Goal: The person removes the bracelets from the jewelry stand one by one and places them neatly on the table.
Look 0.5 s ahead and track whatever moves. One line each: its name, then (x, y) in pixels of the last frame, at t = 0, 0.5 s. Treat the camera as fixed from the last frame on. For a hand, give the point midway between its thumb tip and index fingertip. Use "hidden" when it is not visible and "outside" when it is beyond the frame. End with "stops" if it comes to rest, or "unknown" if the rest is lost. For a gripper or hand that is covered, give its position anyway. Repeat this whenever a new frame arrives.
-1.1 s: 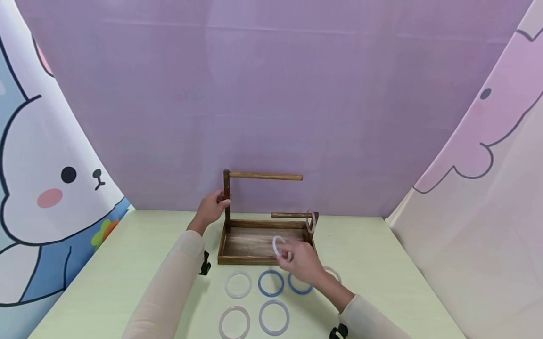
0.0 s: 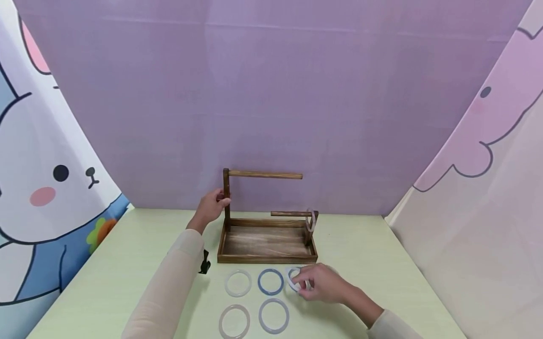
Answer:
white translucent bangle: (298, 280) (301, 292)
right hand: (295, 291) (301, 305)

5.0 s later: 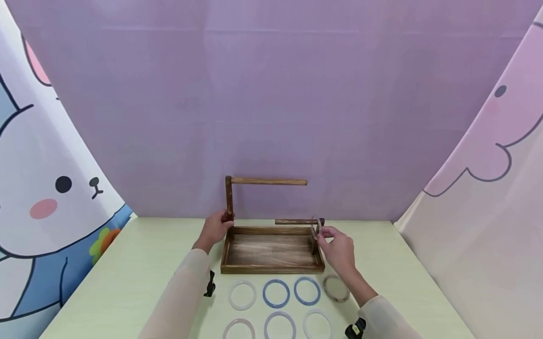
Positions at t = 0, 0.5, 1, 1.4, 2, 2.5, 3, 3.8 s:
pinkish-brown translucent bangle: (317, 229) (317, 228) (317, 227) (315, 226) (312, 226) (307, 226) (302, 225) (291, 222)
right hand: (317, 234) (317, 232) (317, 231) (316, 232) (311, 231) (305, 231) (300, 230) (288, 229)

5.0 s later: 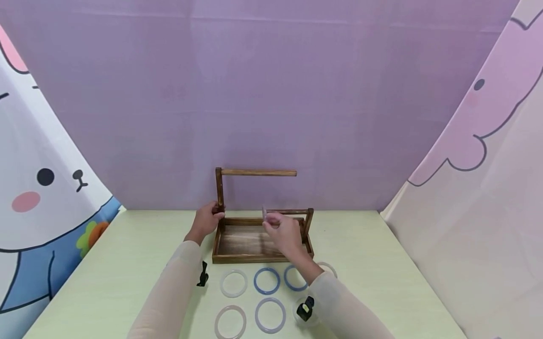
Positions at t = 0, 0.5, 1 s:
pinkish-brown translucent bangle: (265, 216) (264, 219) (262, 227)
right hand: (261, 221) (260, 225) (259, 233)

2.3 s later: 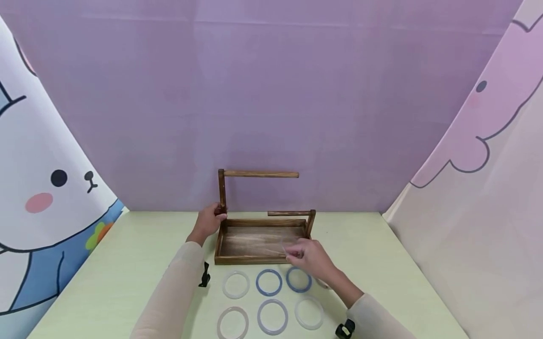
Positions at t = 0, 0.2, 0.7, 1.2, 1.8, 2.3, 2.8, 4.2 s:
pinkish-brown translucent bangle: (290, 251) (295, 251) (302, 259) (309, 267) (315, 276) (322, 286) (330, 295) (337, 306)
right hand: (283, 255) (289, 258) (298, 268) (306, 279) (312, 290) (321, 300) (330, 310) (339, 326)

